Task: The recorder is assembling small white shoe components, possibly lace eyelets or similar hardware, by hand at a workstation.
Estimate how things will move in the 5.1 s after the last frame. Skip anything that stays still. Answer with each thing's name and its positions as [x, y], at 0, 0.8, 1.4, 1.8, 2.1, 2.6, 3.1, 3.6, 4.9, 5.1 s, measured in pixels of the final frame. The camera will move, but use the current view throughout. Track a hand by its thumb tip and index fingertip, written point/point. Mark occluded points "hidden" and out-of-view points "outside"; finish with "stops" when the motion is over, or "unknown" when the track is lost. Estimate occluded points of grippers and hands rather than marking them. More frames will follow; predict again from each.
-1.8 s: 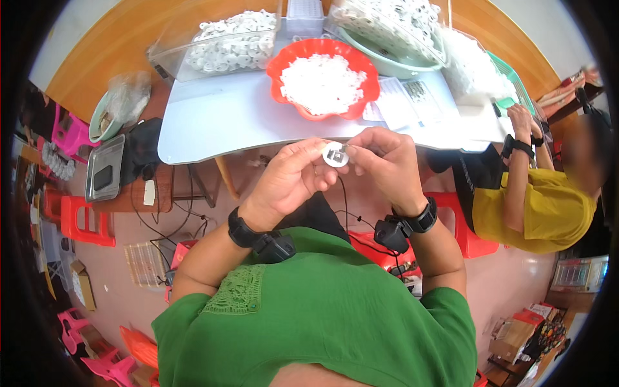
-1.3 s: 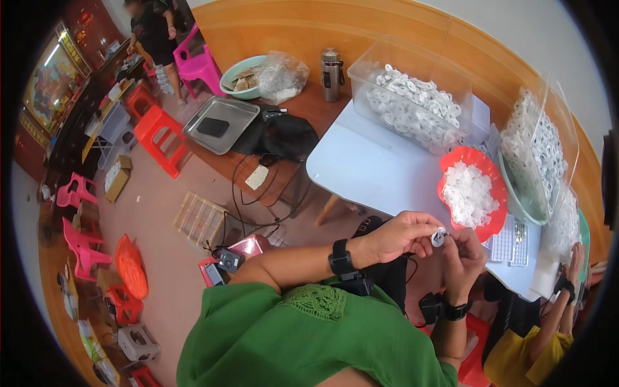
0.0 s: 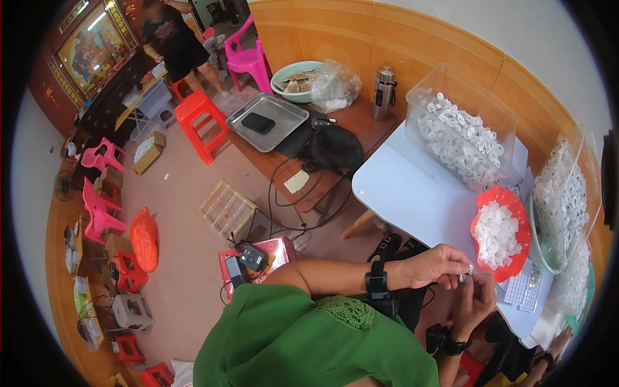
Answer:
round white plastic housing: [465, 274] [464, 273] [465, 279] [461, 285] [462, 285] [459, 285] [469, 281] [469, 282] [471, 287] [472, 287]
left hand: [467, 266]/[471, 271] [461, 263]/[466, 269] [463, 272]/[468, 276] [464, 279]/[467, 282] [464, 279]/[467, 283] [463, 279]/[466, 282] [470, 273]/[474, 279] [469, 274]/[473, 278] [473, 294]/[478, 290] [471, 294]/[477, 291]
right hand: [471, 279]/[472, 283] [469, 282]/[475, 280] [465, 289]/[472, 286] [463, 295]/[469, 292] [463, 293]/[468, 292] [464, 290]/[470, 288] [470, 287]/[471, 284] [469, 286]/[472, 285] [467, 298]/[476, 294] [468, 298]/[477, 296]

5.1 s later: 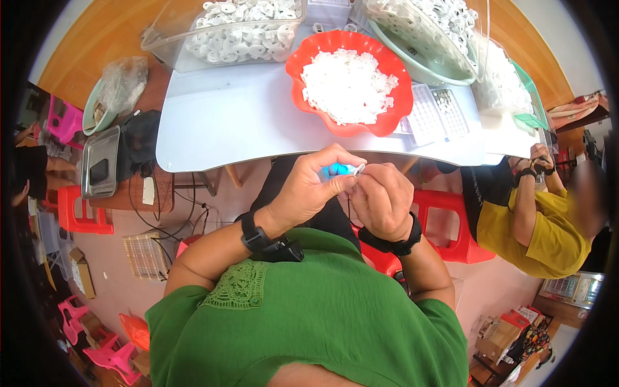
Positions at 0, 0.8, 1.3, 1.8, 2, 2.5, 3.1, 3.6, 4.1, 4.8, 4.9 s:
round white plastic housing: [350, 169] [316, 143] [291, 126] [298, 125] [297, 126] [295, 126] [296, 130] [305, 136] [317, 147] [319, 151] [323, 151]
small white plastic cover: hidden hidden hidden hidden [377, 96] [376, 103] [369, 113] [365, 119] [330, 150] [320, 151] [323, 152]
left hand: [356, 179]/[362, 169] [303, 136]/[322, 130] [277, 122]/[296, 117] [284, 122]/[302, 116] [283, 122]/[301, 117] [279, 121]/[298, 118] [282, 124]/[301, 122] [289, 129]/[310, 127] [301, 140]/[319, 136] [309, 145]/[325, 138] [312, 146]/[328, 138]
right hand: [358, 182]/[364, 177] [393, 130]/[396, 127] [365, 109]/[368, 105] [376, 105]/[380, 103] [378, 102]/[380, 94] [378, 105]/[376, 96] [374, 117]/[366, 108] [372, 119]/[363, 115] [340, 153]/[337, 146] [335, 156]/[325, 150] [337, 151]/[330, 146]

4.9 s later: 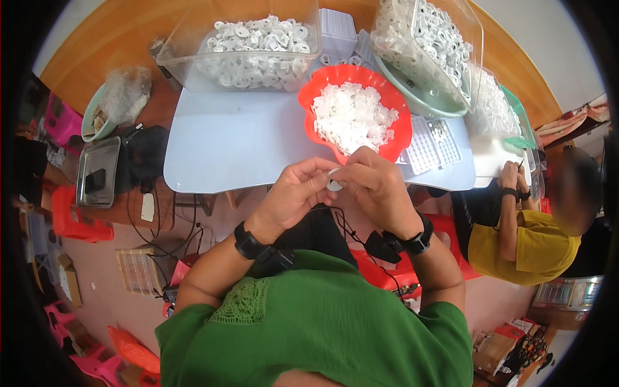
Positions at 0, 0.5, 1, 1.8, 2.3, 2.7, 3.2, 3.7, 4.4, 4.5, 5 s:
round white plastic housing: [335, 180] [337, 178] [333, 171] [329, 174] [331, 178] [305, 125] hidden hidden hidden hidden hidden
small white plastic cover: [335, 181] [337, 178] [333, 171] [329, 174] [331, 178] [305, 125] hidden hidden hidden hidden hidden
left hand: [325, 175]/[338, 168] [328, 173]/[342, 165] [329, 174]/[339, 159] [322, 169]/[336, 161] [334, 178]/[342, 168] [304, 123]/[313, 118] [276, 64]/[292, 63] [281, 154]/[293, 152] stops
right hand: [347, 181]/[342, 176] [346, 178]/[351, 174] [338, 176]/[346, 173] [341, 175]/[341, 172] [341, 179]/[339, 175] [363, 193]/[365, 185] [439, 176]/[439, 174] [442, 149]/[442, 148] [466, 97]/[466, 97] [464, 98]/[465, 97] [481, 89]/[478, 94]

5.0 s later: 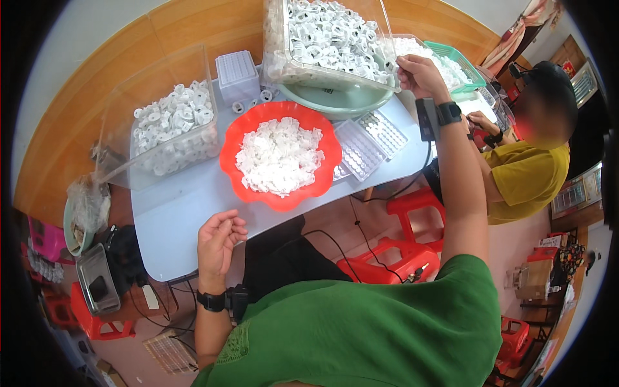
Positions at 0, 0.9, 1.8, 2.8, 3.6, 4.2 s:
round white plastic housing: [395, 64] [298, 239] [279, 226] [270, 220] [294, 236] [293, 237]
left hand: [227, 221]/[235, 214] [305, 253]/[298, 224] [274, 230]/[279, 215] [260, 219]/[268, 201] [285, 239]/[298, 221] [284, 239]/[298, 224]
right hand: [396, 62]/[395, 69] [303, 221]/[295, 230] [354, 173]/[353, 175] [375, 132]/[374, 131] [308, 237]/[314, 235] [311, 244]/[309, 241]

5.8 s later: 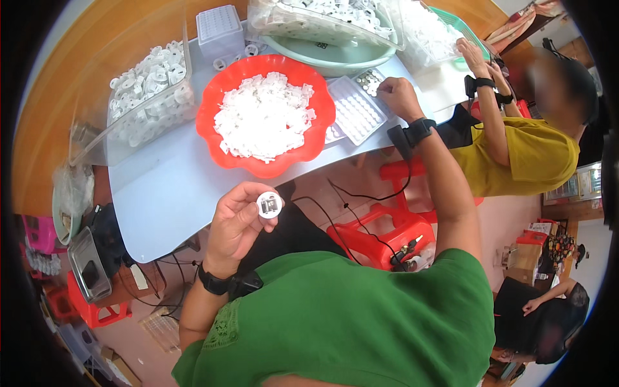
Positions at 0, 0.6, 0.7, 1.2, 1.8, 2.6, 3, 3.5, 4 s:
round white plastic housing: [269, 204] [268, 210] [267, 210] [272, 211] [283, 221] [285, 219] [289, 217] [306, 207] [302, 206]
silver button battery: [265, 206] [263, 213] [263, 213] [267, 213] [278, 222] hidden hidden hidden hidden
silver button battery: hidden hidden hidden [391, 99] [289, 218] hidden hidden hidden hidden
left hand: [254, 202]/[271, 193] [250, 209]/[268, 198] [250, 210]/[267, 198] [257, 210]/[274, 197] [265, 220]/[283, 208] [275, 215]/[286, 207] [282, 202]/[291, 199] [300, 196]/[311, 192] [299, 195]/[308, 193]
right hand: [381, 94]/[381, 91] [374, 97]/[374, 93] [372, 97]/[373, 93] [392, 103]/[393, 104] [299, 220]/[302, 216] [297, 232]/[303, 224] [300, 219]/[306, 213] [314, 212]/[319, 209] [306, 212]/[314, 205]

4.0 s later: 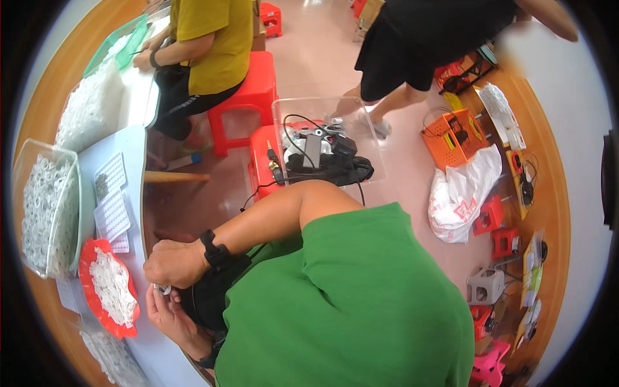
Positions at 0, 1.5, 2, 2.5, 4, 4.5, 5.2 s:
round white plastic housing: [163, 287] [164, 290] [157, 297] [154, 300] [154, 300] [154, 296] [151, 328]
left hand: [153, 289]/[156, 278] [161, 296]/[159, 283] [153, 307]/[148, 289] [156, 307]/[149, 289] [152, 308]/[145, 290] [153, 305]/[144, 290] [149, 339]/[142, 320]
right hand: [168, 286]/[164, 278] [162, 287]/[161, 281] [156, 288]/[156, 284] [163, 295]/[155, 299] [153, 287]/[149, 285] [152, 290]/[152, 286] [116, 264]/[116, 267]

